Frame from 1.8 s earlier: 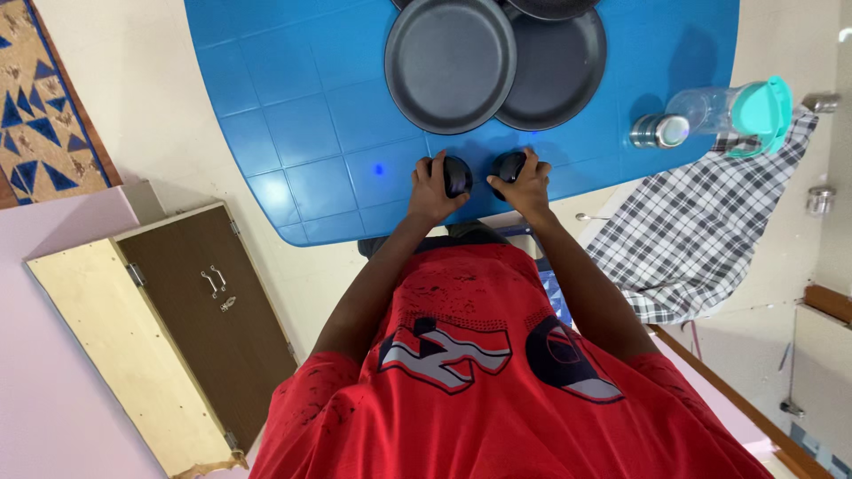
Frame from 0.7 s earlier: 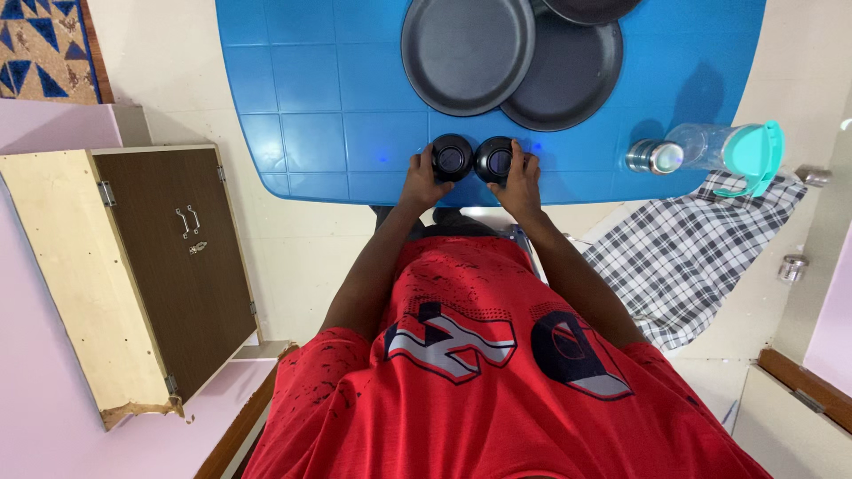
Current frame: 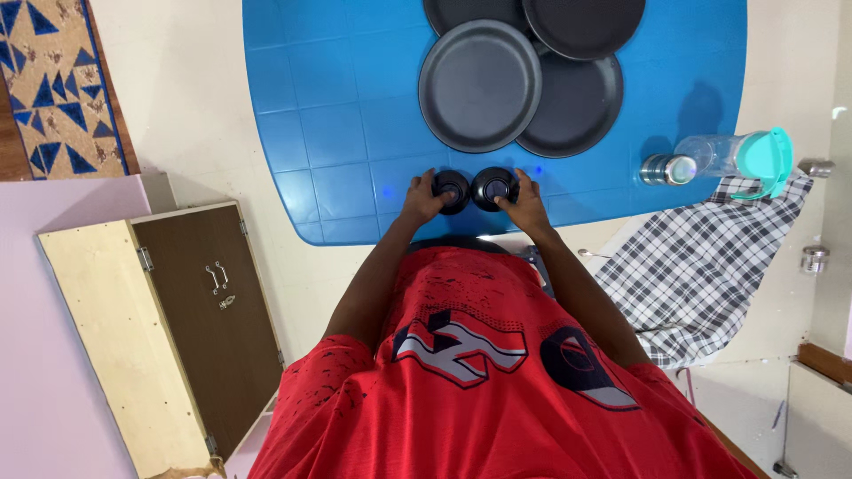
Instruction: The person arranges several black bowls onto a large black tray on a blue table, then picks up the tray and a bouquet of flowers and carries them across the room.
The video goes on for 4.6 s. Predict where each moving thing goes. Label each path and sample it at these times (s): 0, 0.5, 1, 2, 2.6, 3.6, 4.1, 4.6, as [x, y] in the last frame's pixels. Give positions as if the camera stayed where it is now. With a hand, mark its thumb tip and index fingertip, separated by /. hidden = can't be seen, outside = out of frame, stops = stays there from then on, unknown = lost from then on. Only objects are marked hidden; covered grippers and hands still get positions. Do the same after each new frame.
round black plate: [479, 85] [479, 85] [479, 85] [463, 101] [435, 122] [358, 156] [360, 148] [360, 148]
round black plate: [583, 20] [583, 20] [583, 20] [528, 21] [448, 58] [369, 93] hidden hidden
round black plate: [575, 101] [575, 101] [575, 101] [575, 101] [575, 101] [575, 101] [560, 97] [570, 118]
round black plate: [473, 11] [473, 11] [473, 11] [473, 11] [473, 11] [473, 11] [473, 11] outside
left hand: [452, 196]/[430, 168] [455, 209]/[437, 169] [464, 160]/[432, 138] [470, 154]/[440, 136] [418, 154]/[377, 160] [335, 178]/[323, 188] [447, 81]/[431, 83] [456, 42]/[443, 55]
right hand: [497, 201]/[520, 168] [478, 216]/[501, 170] [534, 102]/[558, 76] [525, 90]/[513, 94] [484, 134]/[478, 126] [576, 141]/[601, 142] [562, 144]/[569, 143] [590, 161]/[601, 154]

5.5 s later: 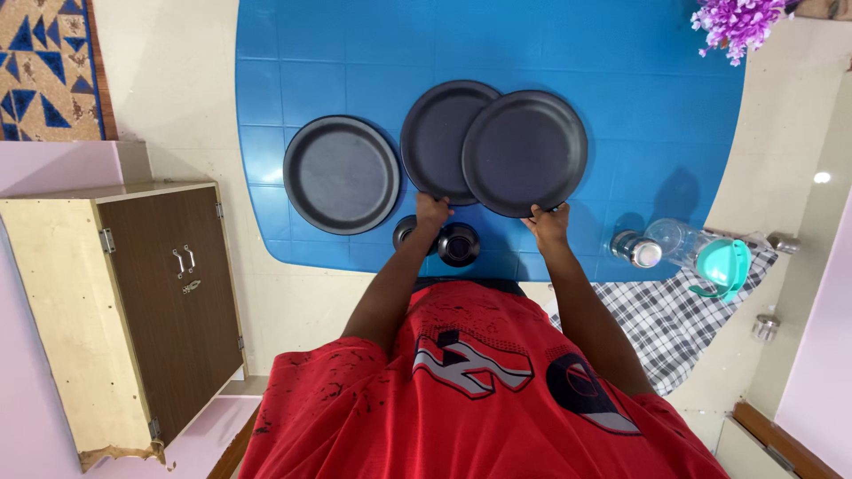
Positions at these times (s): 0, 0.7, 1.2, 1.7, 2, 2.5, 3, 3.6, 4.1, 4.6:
round black plate: [341, 174] [341, 174] [341, 174] [341, 174] [341, 174] [341, 174] [343, 173] [390, 162] [487, 132] [484, 128]
round black plate: [524, 153] [466, 141] [474, 140] [489, 126] [488, 126] [488, 125] [488, 125] [488, 125] hidden hidden
left hand: [446, 195]/[431, 191] [448, 175]/[399, 163] [445, 177]/[414, 164] [454, 163]/[422, 143] [456, 166]/[429, 145] [350, 182]/[320, 169] [301, 194]/[279, 193] [339, 189]/[325, 171] [440, 148]/[424, 123] [444, 138]/[417, 117]
right hand: [533, 203]/[547, 197] [506, 179]/[524, 157] [512, 178]/[534, 155] [521, 174]/[539, 152] [517, 173]/[544, 148] [465, 173]/[471, 159] [388, 171]/[403, 148] [450, 170]/[459, 148] [538, 158]/[558, 136] [532, 158]/[549, 135]

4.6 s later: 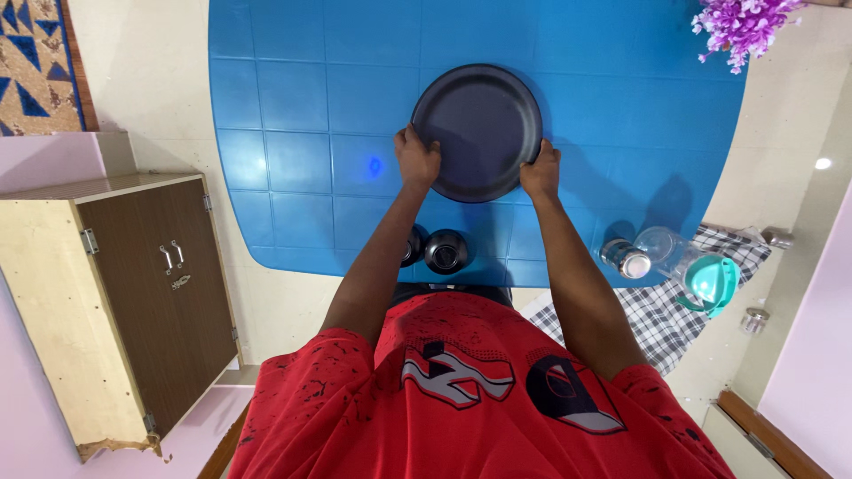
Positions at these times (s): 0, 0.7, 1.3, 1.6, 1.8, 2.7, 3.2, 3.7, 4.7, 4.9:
small black bowl: [413, 245] [413, 245] [413, 245] [413, 245] [413, 245] [419, 198] [452, 149] stops
small black bowl: [446, 251] [446, 251] [446, 251] [446, 251] [446, 251] [491, 208] [497, 145] stops
left hand: [435, 144]/[407, 122] [463, 94]/[472, 60] [428, 138]/[414, 125] [409, 149]/[388, 134] [406, 222]/[383, 185] [422, 231]/[399, 175] [451, 182]/[455, 123] [452, 175]/[453, 121] [310, 293]/[284, 270] [309, 279]/[291, 258]
right hand: [526, 163]/[544, 139] [482, 182]/[473, 193] [517, 132]/[545, 124] [529, 138]/[559, 131] [493, 189]/[512, 169] [477, 221]/[508, 191] [483, 174]/[501, 118] [486, 177]/[503, 117] [529, 294]/[550, 287] [516, 317]/[525, 319]

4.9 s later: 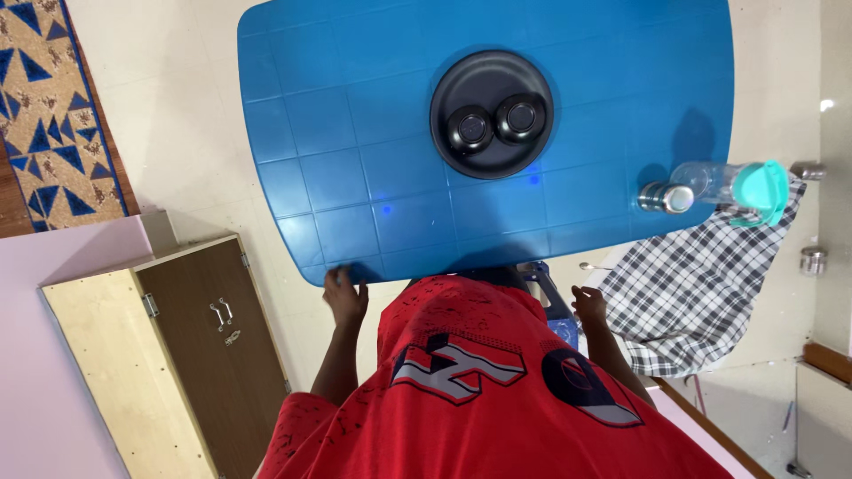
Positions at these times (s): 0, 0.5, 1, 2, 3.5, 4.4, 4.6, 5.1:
left hand: [363, 281]/[343, 264] [357, 277]/[344, 270] [418, 388]/[409, 393] [303, 459]/[303, 458] [81, 250]/[83, 253] [10, 46]/[16, 58] outside outside
right hand: [570, 283]/[579, 284] [520, 264]/[526, 256] [524, 232]/[525, 233] [355, 312]/[354, 311] [250, 181]/[261, 193] [182, 8]/[218, 20] outside outside

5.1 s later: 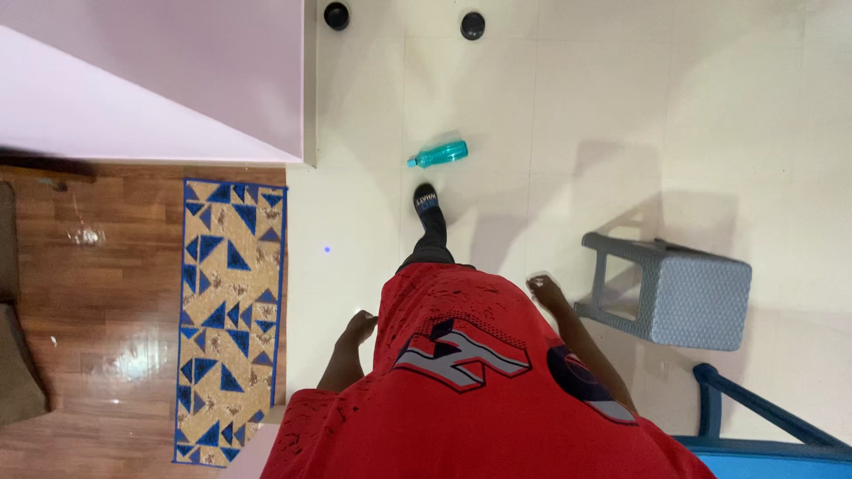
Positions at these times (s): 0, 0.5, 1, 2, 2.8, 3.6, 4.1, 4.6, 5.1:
small black bowl: [337, 16] [337, 16] [337, 16] [337, 16] [348, 25] [396, 20] [418, 27] [409, 24] outside
small black bowl: [473, 25] [473, 25] [473, 25] [473, 25] [473, 25] [473, 25] [479, 41] [471, 47] outside
left hand: [387, 312]/[374, 315] [354, 123]/[342, 120] [386, 119]/[376, 136] [343, 6]/[338, 11] [350, 44]/[340, 45] [391, 49]/[386, 44] [409, 54]/[405, 49] [398, 49]/[394, 45] outside
right hand: [537, 266]/[540, 264] [516, 162]/[520, 167] [527, 10]/[532, 17] [388, 1]/[392, 9] [360, 31]/[368, 27] [443, 28]/[449, 33] [468, 51]/[490, 32] [464, 62]/[479, 34] outside

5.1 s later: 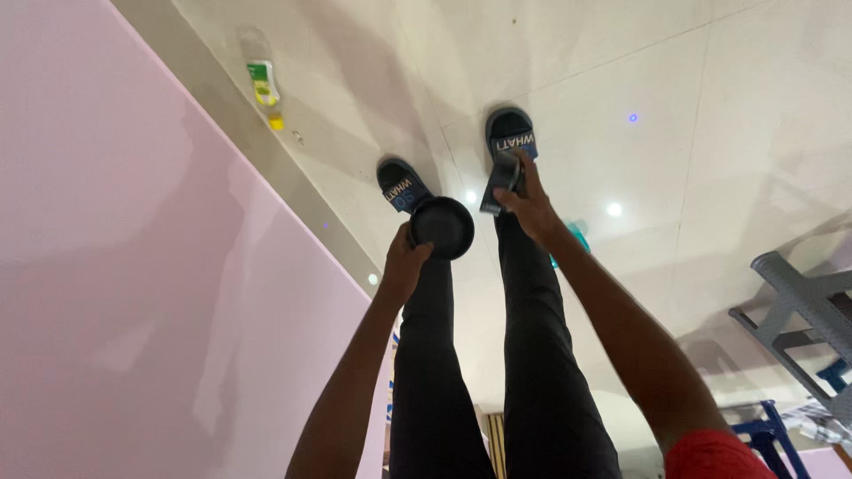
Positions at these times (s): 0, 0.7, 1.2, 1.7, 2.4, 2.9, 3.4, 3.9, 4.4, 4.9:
small black bowl: [441, 228] outside hidden hidden hidden outside outside outside outside outside
small black bowl: [502, 182] outside hidden hidden outside outside outside outside outside outside
right hand: [497, 194]/[514, 151] outside unknown

